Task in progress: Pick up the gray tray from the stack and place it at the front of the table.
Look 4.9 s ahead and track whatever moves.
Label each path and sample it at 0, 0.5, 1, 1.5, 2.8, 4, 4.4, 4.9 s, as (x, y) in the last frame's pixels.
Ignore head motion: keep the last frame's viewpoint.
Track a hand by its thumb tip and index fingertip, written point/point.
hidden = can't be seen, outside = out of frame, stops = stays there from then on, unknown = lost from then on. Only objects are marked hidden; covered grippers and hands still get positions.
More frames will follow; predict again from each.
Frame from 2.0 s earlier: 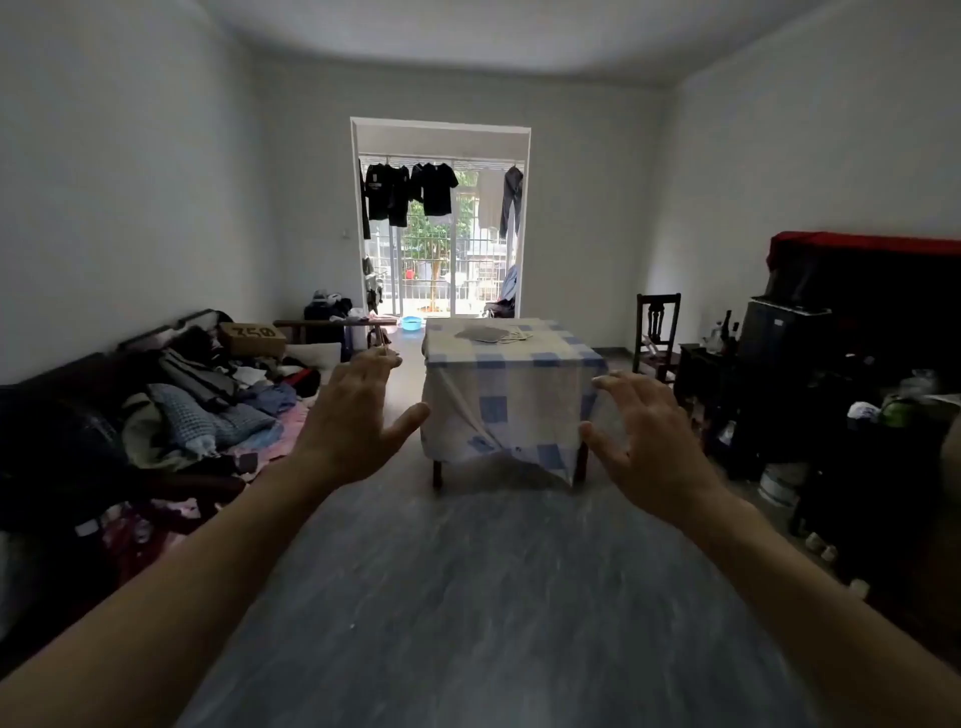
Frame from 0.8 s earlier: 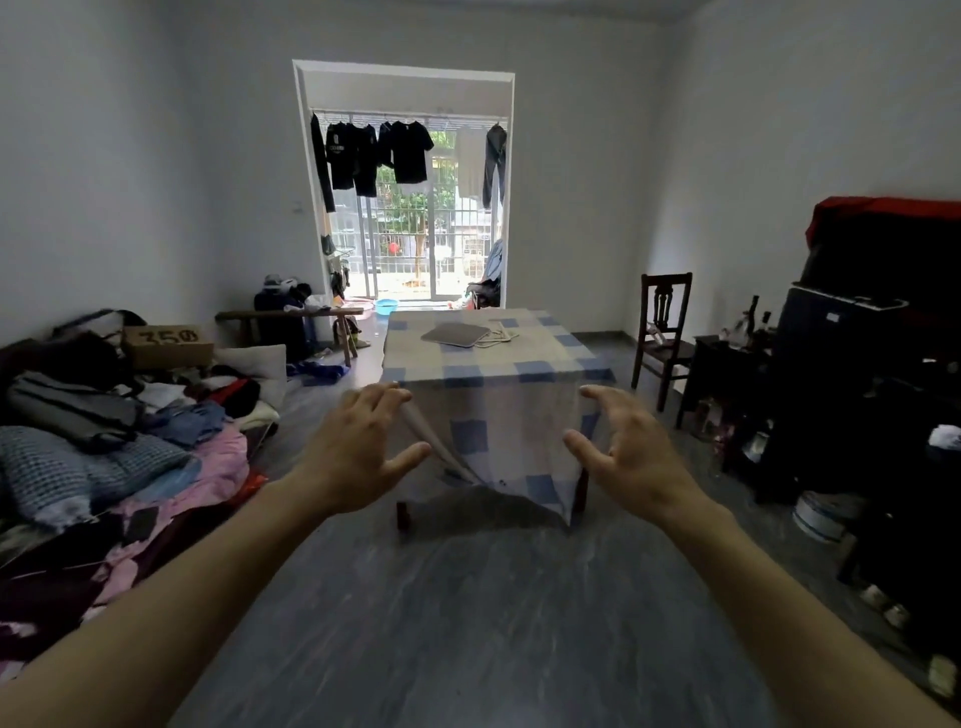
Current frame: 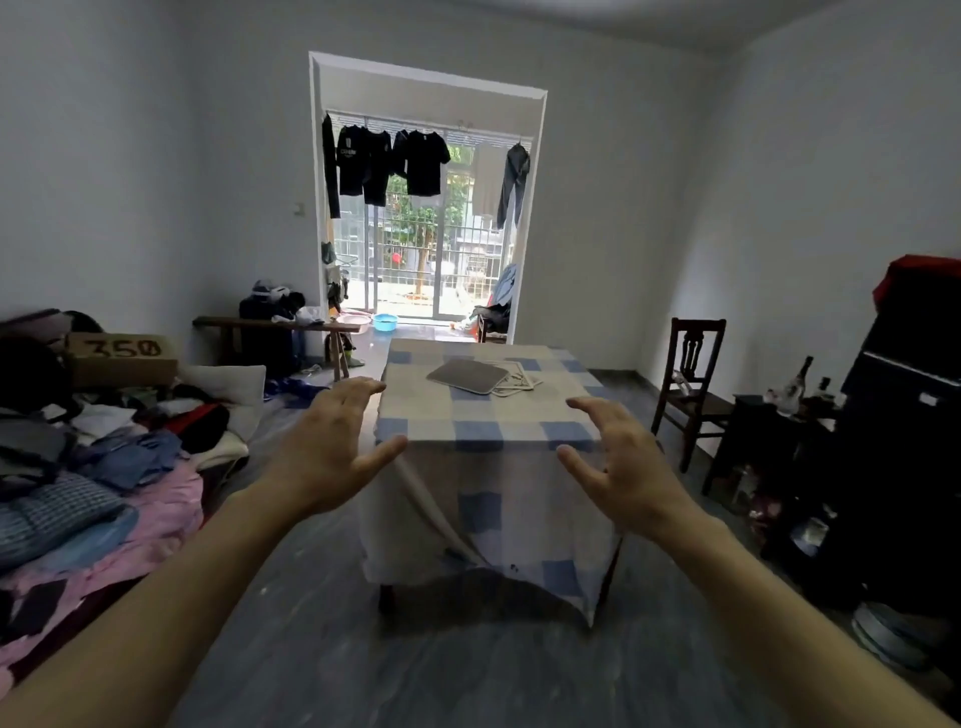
left hand: (408, 441)/(382, 382) (393, 387)/(380, 353) (398, 334)/(393, 315) (396, 310)/(395, 296) (463, 331)/(461, 324) (449, 376)/(454, 374) (450, 379)/(451, 378) (452, 370)/(452, 370)
right hand: (555, 446)/(568, 395) (483, 393)/(496, 363) (466, 346)/(479, 326) (448, 324)/(463, 308) (491, 336)/(497, 328) (472, 389)/(472, 384) (475, 384)/(474, 381) (482, 376)/(481, 373)

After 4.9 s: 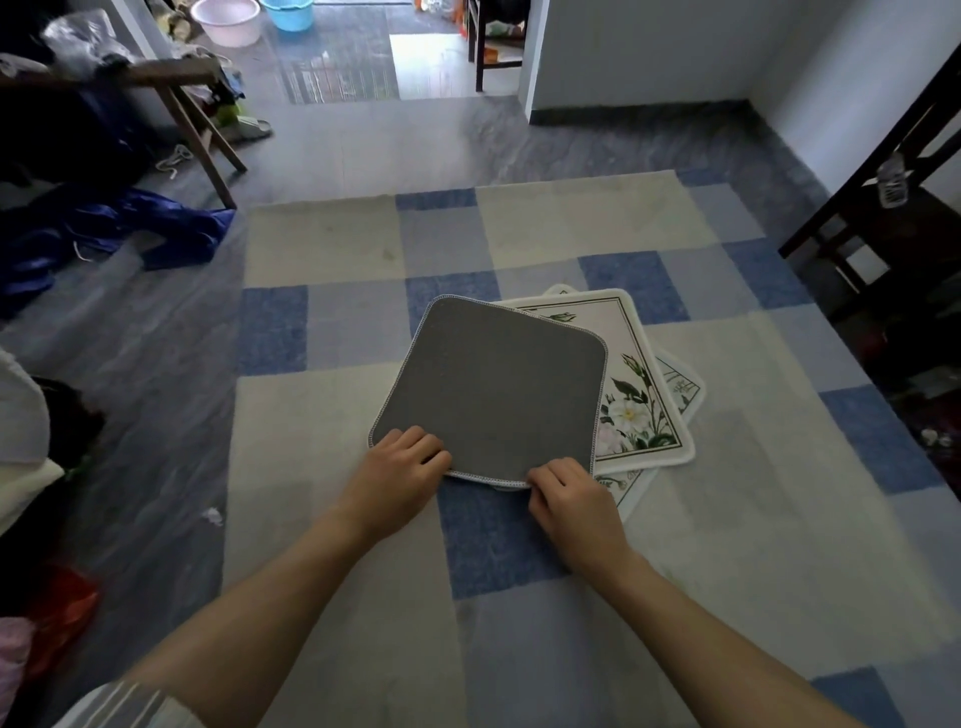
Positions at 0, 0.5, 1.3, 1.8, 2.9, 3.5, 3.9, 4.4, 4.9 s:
gray-backed tray with pink floral print on blue: (495, 390) (493, 391) (588, 564) outside outside (685, 726) (650, 645) (636, 630) (651, 660)
left hand: (435, 467)/(434, 471) (456, 438)/(454, 443) (565, 579)/(562, 544) outside outside (652, 644)/(655, 639) (605, 550)/(614, 543) (590, 542)/(585, 523) (612, 586)/(611, 563)
right hand: (541, 493)/(539, 490) (567, 477)/(567, 471) (782, 564)/(782, 551) outside outside (794, 604)/(783, 598) (716, 527)/(705, 519) (675, 523)/(669, 490) (739, 585)/(733, 537)

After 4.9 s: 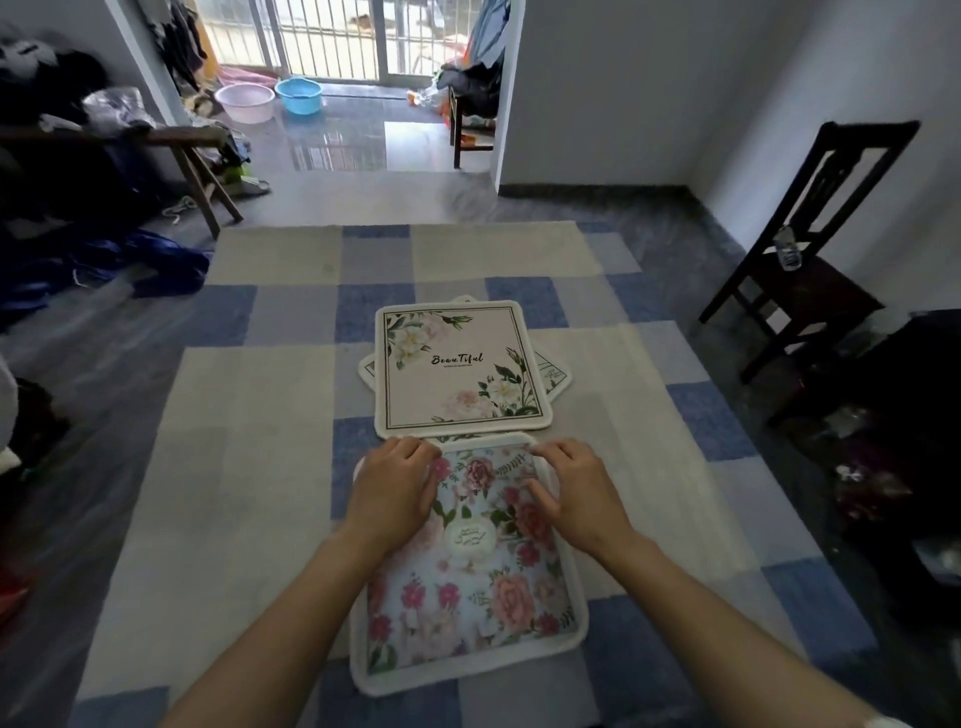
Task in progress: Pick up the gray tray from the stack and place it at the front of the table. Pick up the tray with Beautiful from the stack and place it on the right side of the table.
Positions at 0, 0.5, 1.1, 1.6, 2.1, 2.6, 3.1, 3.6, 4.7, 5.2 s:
gray-backed tray with pink floral print on blue: (468, 546) (477, 544) (479, 543) (475, 546) (474, 560) (479, 599) (527, 671) (556, 688) (528, 667) (523, 647)
left hand: (433, 475)/(435, 460) (472, 533)/(472, 517) (602, 578)/(553, 537) (572, 592)/(565, 575) (554, 630)/(551, 614) (511, 720)/(520, 695) outside outside (468, 706)/(450, 691) (433, 591)/(419, 564)
right hand: (529, 478)/(532, 446) (567, 514)/(559, 488) (608, 552)/(590, 526) (583, 561)/(557, 533) (561, 561)/(549, 555) (567, 596)/(567, 590) (617, 701)/(620, 701) outside (581, 678)/(582, 623) (545, 573)/(542, 531)

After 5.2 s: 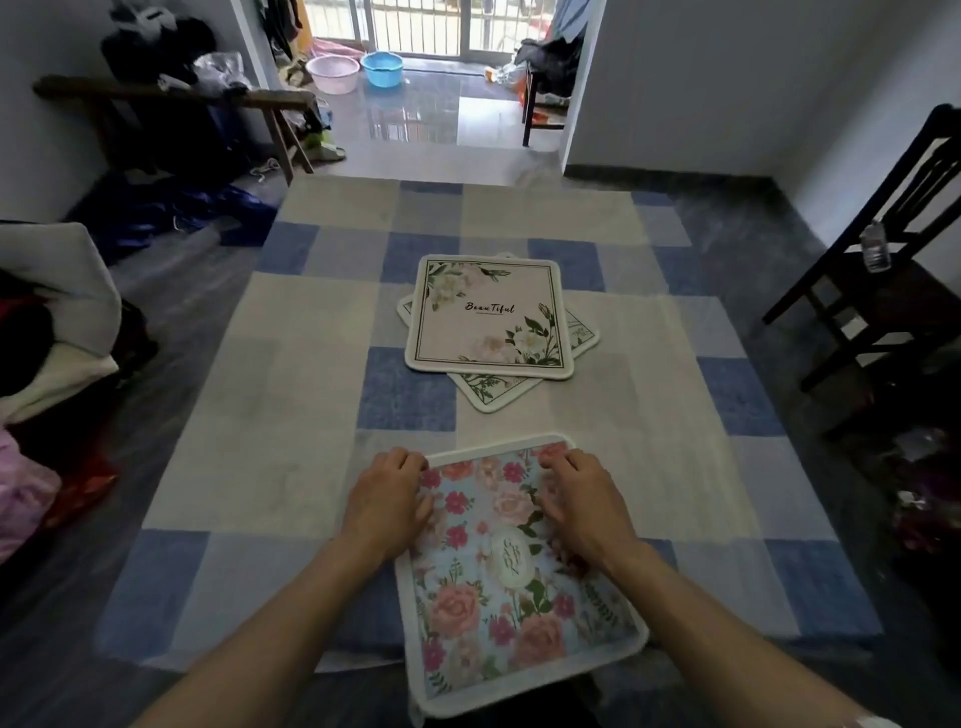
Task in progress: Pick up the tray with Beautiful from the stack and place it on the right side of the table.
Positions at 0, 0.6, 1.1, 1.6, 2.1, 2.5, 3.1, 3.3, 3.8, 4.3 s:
gray-backed tray with pink floral print on blue: (508, 557) (509, 560) (507, 548) (505, 517) (504, 525) (504, 525) (504, 521) stops
left hand: (433, 496)/(425, 472) (430, 478)/(421, 461) (421, 438)/(423, 440) (437, 407)/(442, 400) (453, 439)/(448, 412) (452, 452)/(448, 420) (445, 524)/(438, 485) (437, 540)/(427, 508) (458, 604)/(435, 543) (478, 617)/(440, 561)
right hand: (539, 499)/(542, 462) (535, 456)/(531, 433) (553, 423)/(546, 425) (563, 405)/(561, 406) (552, 436)/(554, 410) (550, 454)/(557, 417) (567, 551)/(584, 497) (576, 586)/(592, 519) (578, 644)/(589, 528) (591, 630)/(600, 535)

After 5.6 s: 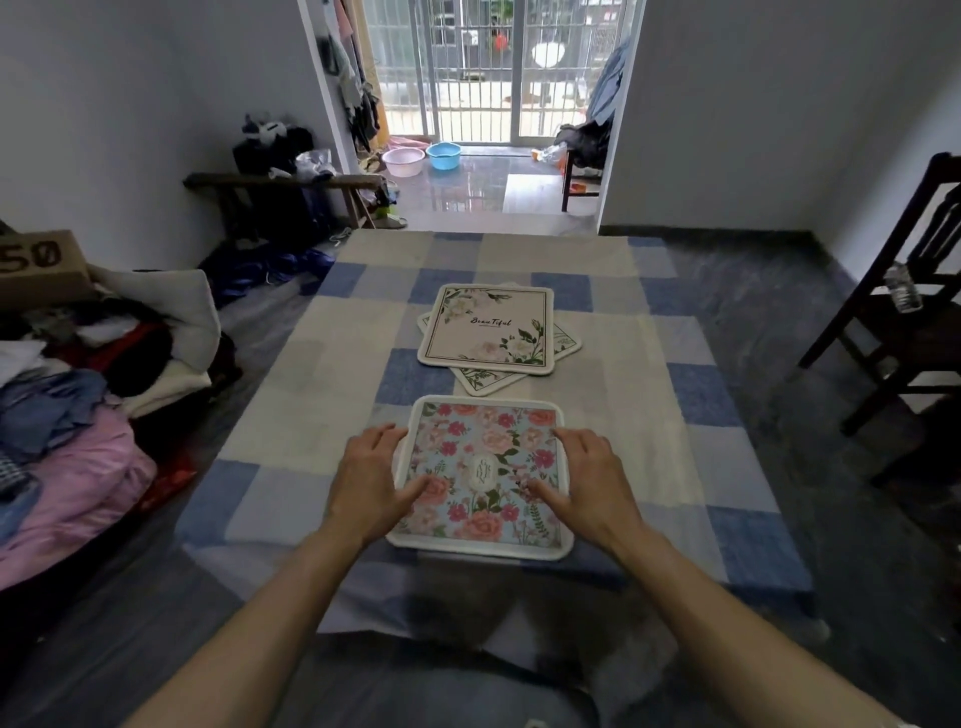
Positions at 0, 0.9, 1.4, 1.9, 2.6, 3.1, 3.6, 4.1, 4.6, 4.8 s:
left hand: (431, 477)/(401, 428) (130, 539)/(107, 481) (89, 442)/(81, 395) (123, 371)/(123, 337) (133, 300)/(142, 275) (199, 254)/(209, 232) (251, 234)/(268, 216) (292, 242)/(312, 230) (367, 252)/(387, 240) (384, 266)/(404, 257)
right hand: (527, 480)/(553, 430) (231, 520)/(265, 451) (155, 421)/(192, 374) (183, 364)/(218, 330) (166, 301)/(200, 277) (235, 264)/(267, 254) (278, 255)/(307, 250) (299, 271)/(322, 268) (372, 289)/(397, 288) (387, 302)/(408, 306)

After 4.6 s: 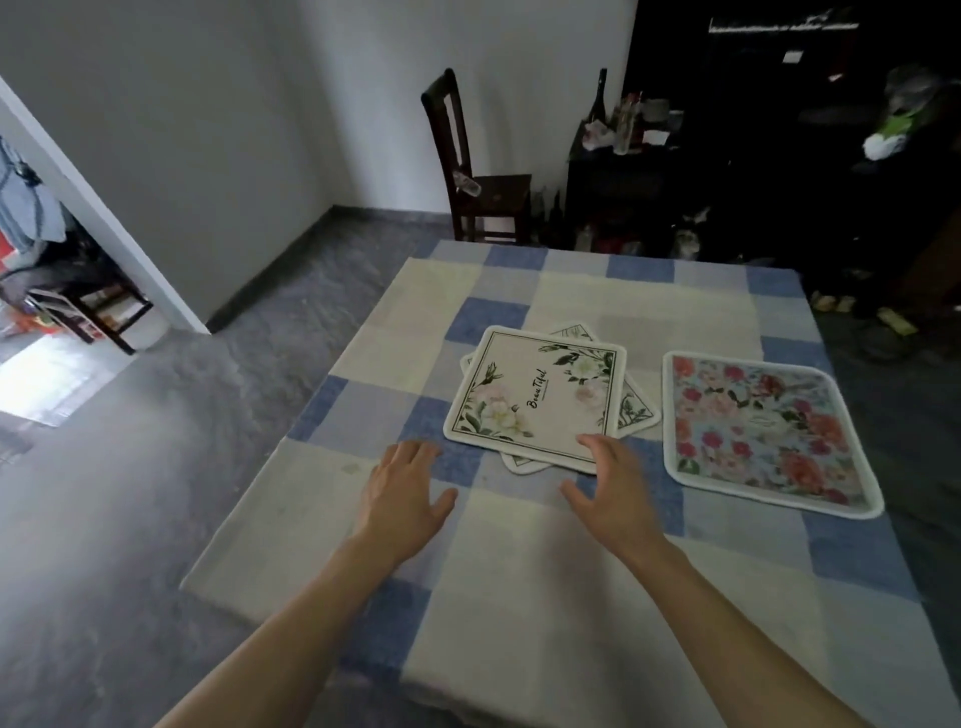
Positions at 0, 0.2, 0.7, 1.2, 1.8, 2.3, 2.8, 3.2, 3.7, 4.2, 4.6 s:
cream tray with 'Beautiful' script and white flowers: (539, 392) (539, 392) (539, 392) (539, 392) (534, 363) (535, 362) (527, 357) (531, 387) (534, 451) (528, 548) (516, 567)
left hand: (454, 487)/(439, 446) (480, 469)/(466, 436) (513, 465)/(509, 431) (518, 462)/(518, 436) (503, 427)/(504, 405) (480, 406)/(486, 399) (482, 388)/(481, 384) (472, 426)/(474, 417) (472, 496)/(474, 490) (444, 614)/(450, 603) (411, 635)/(417, 623)
right hand: (561, 479)/(580, 436) (569, 469)/(588, 437) (553, 469)/(565, 438) (552, 466)/(561, 434) (561, 431)/(561, 416) (567, 445)/(560, 422) (570, 414)/(568, 407) (576, 440)/(574, 434) (594, 527)/(593, 520) (575, 677)/(574, 663) (529, 719)/(525, 707)

